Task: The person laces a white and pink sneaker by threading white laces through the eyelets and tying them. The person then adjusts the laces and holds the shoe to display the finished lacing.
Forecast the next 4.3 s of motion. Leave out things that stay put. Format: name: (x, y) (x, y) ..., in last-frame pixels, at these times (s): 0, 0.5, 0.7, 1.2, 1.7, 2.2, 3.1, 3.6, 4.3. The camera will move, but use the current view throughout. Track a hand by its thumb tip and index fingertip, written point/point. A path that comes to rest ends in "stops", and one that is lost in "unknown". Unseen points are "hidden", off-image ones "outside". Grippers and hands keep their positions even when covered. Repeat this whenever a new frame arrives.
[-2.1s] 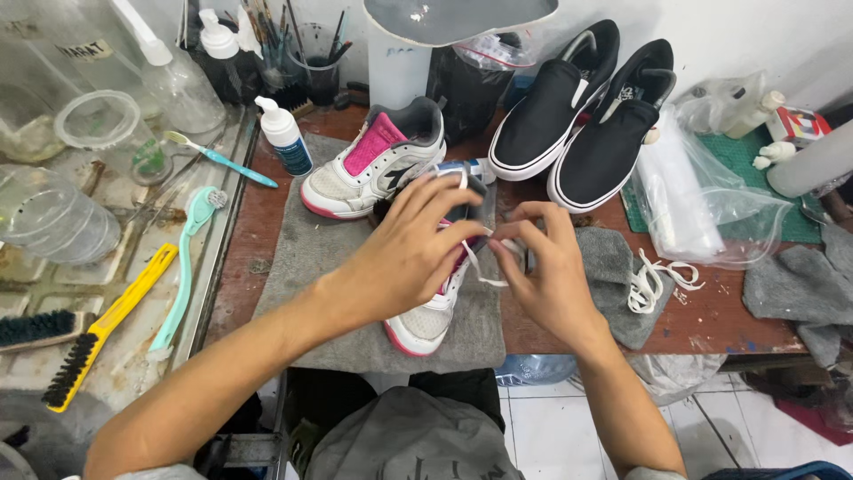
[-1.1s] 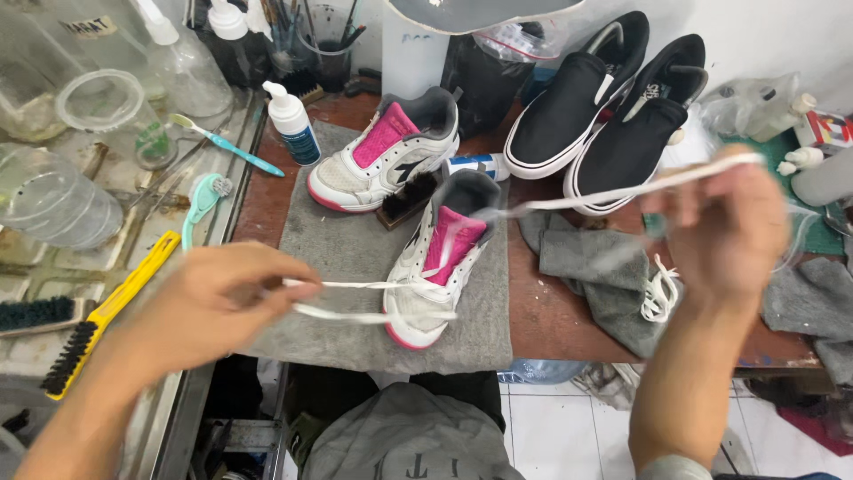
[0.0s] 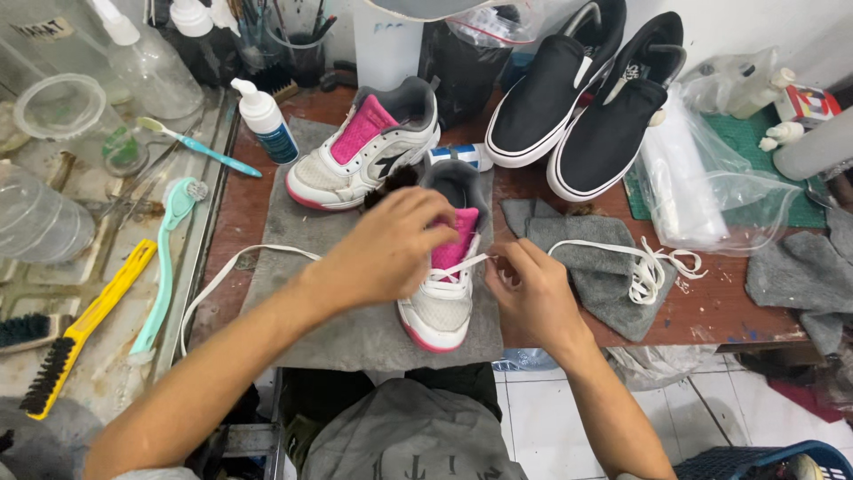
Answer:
white shoelace: (446, 273) (468, 270) (474, 283) (492, 311) (502, 319) (459, 298) (448, 287) (454, 270) (444, 271)
left hand: (423, 257)/(449, 241) (463, 287)/(462, 276) (466, 302)/(463, 296) (479, 360)/(460, 371) (475, 425)/(485, 424) (445, 290)/(449, 270) (451, 272)/(445, 266) (422, 221)/(437, 195) (402, 242)/(413, 219)
right hand: (489, 261)/(488, 256) (496, 255)/(492, 249) (507, 252)/(504, 244) (526, 233)/(523, 232) (528, 217)/(526, 219) (486, 268)/(491, 253) (466, 271)/(467, 257) (477, 270)/(480, 273) (475, 277)/(476, 277)

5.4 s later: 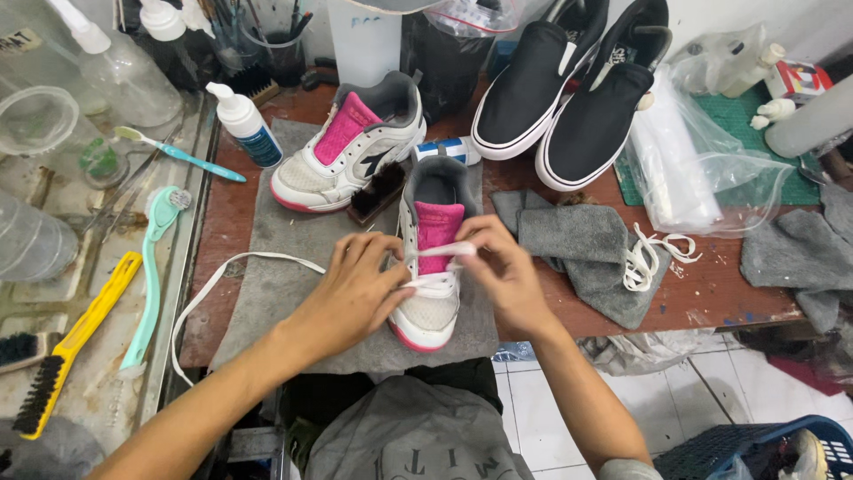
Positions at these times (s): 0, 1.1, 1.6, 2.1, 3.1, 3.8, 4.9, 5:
white shoelace: (432, 273) (411, 270) (429, 273) (422, 280) (403, 285) (397, 286) (409, 288) (411, 287)
left hand: (406, 295)/(400, 285) (327, 179)/(291, 203) (414, 268)/(431, 265) (397, 263)/(420, 253) (338, 213)/(358, 201) (382, 271)/(392, 259) (409, 279)/(414, 265) (410, 280)/(412, 267)
right hand: (459, 253)/(454, 256) (438, 277)/(434, 290) (447, 267)/(446, 294) (439, 287)/(436, 302) (428, 355)/(424, 361) (422, 275)/(417, 265) (425, 269)/(427, 266) (429, 270)/(430, 268)

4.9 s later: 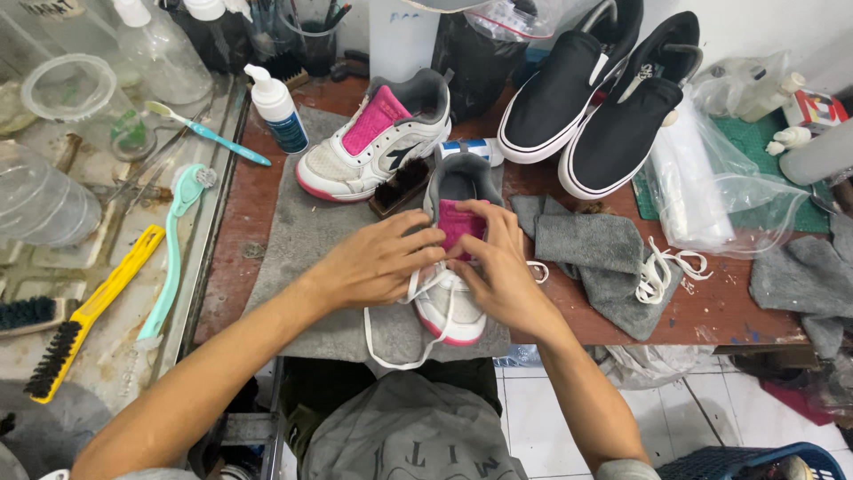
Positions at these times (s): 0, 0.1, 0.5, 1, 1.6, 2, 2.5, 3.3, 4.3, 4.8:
white and pink sneaker: (458, 251) (460, 250) (427, 246) (425, 253) (423, 253) (427, 258) (432, 249) (439, 253) (443, 256) (459, 265)
white shoelace: (433, 280) (435, 279) (431, 255) (421, 266) (418, 268) (422, 275) (429, 262) (451, 266) (452, 271) (480, 276)
left hand: (434, 272)/(439, 258) (435, 272)/(437, 260) (392, 254)/(398, 243) (390, 258)/(399, 249) (392, 253)/(399, 247) (378, 268)/(376, 265) (415, 243)/(394, 273) (430, 266)/(440, 251) (463, 281)/(472, 260) (475, 285)/(498, 271)
right hand: (449, 263)/(451, 261) (453, 265)/(454, 262) (542, 196)/(537, 202) (454, 265)/(446, 232) (459, 262)/(451, 245) (463, 233)/(460, 235) (491, 220)/(484, 226) (536, 216)/(540, 211) (472, 265)/(466, 254) (511, 241)/(505, 233)

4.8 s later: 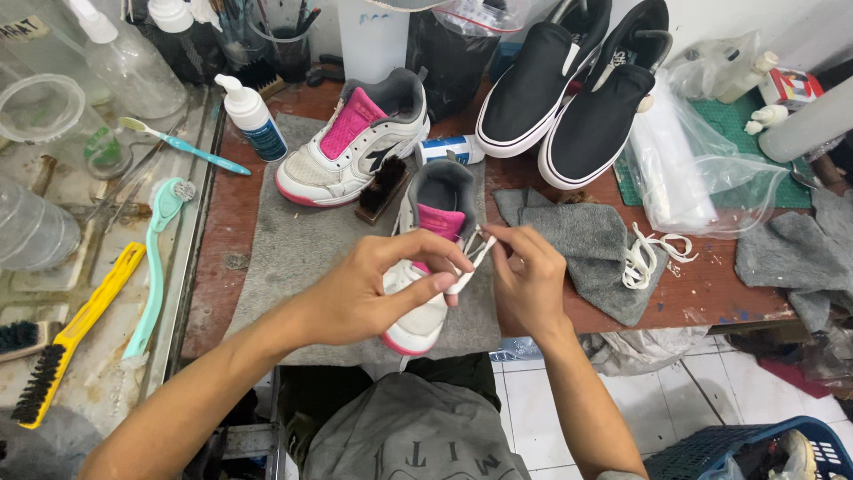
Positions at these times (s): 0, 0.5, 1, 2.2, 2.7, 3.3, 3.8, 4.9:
white and pink sneaker: (428, 257) (428, 257) (428, 257) (432, 268) (429, 266) (427, 267) (429, 267) (434, 290)
white shoelace: (460, 273) (474, 308) (460, 295) (449, 294) (435, 277) (431, 277) (434, 286) (426, 313)
left hand: (451, 283)/(472, 267) (455, 283)/(478, 261) (467, 277)/(476, 271) (435, 270)/(426, 266) (424, 256)/(443, 220) (371, 218)/(361, 208) (420, 288)/(444, 276) (362, 263)/(384, 271)
right hand: (491, 237)/(485, 228) (516, 223)/(510, 218) (485, 278)/(478, 274) (454, 274)/(450, 258) (465, 277)/(464, 274) (456, 281)/(458, 277) (445, 250)/(440, 247) (454, 276)/(456, 239)

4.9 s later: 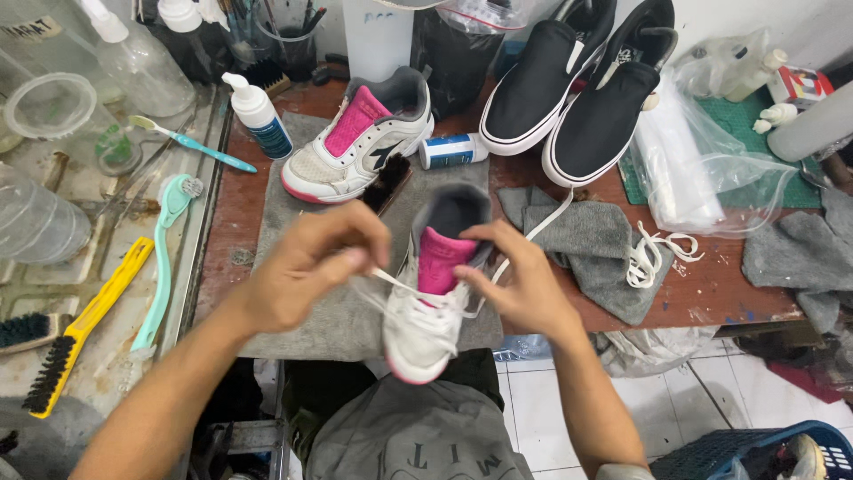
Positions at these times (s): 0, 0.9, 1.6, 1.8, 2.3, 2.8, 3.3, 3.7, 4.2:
white and pink sneaker: (436, 283) (444, 251) stops
white shoelace: (426, 304) (430, 275) (435, 262) (439, 260) (423, 267) (405, 289) (426, 285) (426, 277) (424, 274)
left hand: (364, 253)/(386, 261) (411, 273)/(416, 262) (401, 216)/(418, 208) (392, 209)/(411, 200) (378, 190)/(394, 180) (354, 173)/(362, 153) (392, 215)/(396, 202) (415, 253)/(417, 237) (413, 253)/(418, 249)
right hand: (456, 270)/(459, 233) (442, 269)/(441, 261) (449, 259)/(440, 253) (450, 263)/(437, 254) (464, 294)/(461, 311) (424, 363)/(417, 371) (445, 255)/(448, 247) (435, 256)/(433, 250) (434, 257)/(433, 248)

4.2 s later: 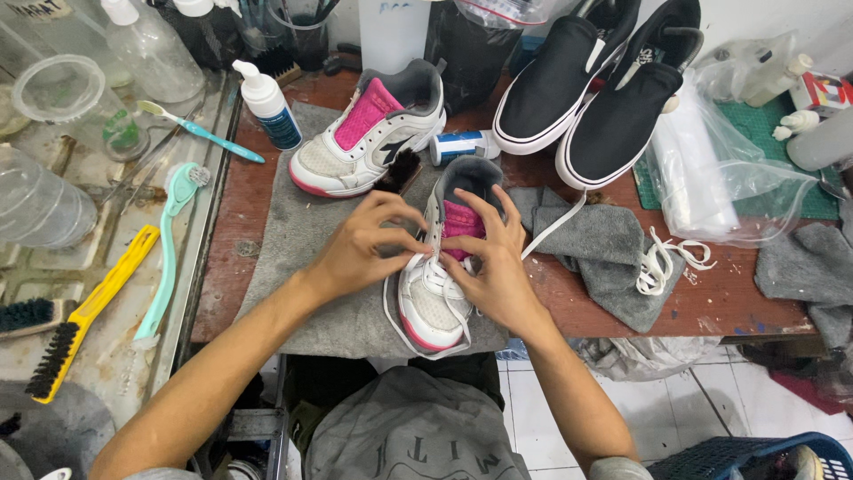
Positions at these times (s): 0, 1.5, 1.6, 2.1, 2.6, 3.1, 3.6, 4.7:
white shoelace: (431, 276) (461, 262) (461, 262) (453, 273) (460, 264) (462, 253) (453, 266) (450, 264)
left hand: (419, 254)/(425, 250) (428, 264)/(437, 247) (431, 264)/(438, 248) (430, 271)/(454, 238) (433, 268)/(451, 242) (429, 246)/(446, 229) (461, 218)/(480, 189) (459, 217)/(475, 191)
right hand: (440, 258)/(439, 250) (632, 206)/(652, 239) (680, 191)/(688, 224) (461, 254)/(472, 254) (502, 240)/(506, 250) (507, 222)/(509, 237) (467, 264)/(462, 246) (464, 236)/(462, 240)

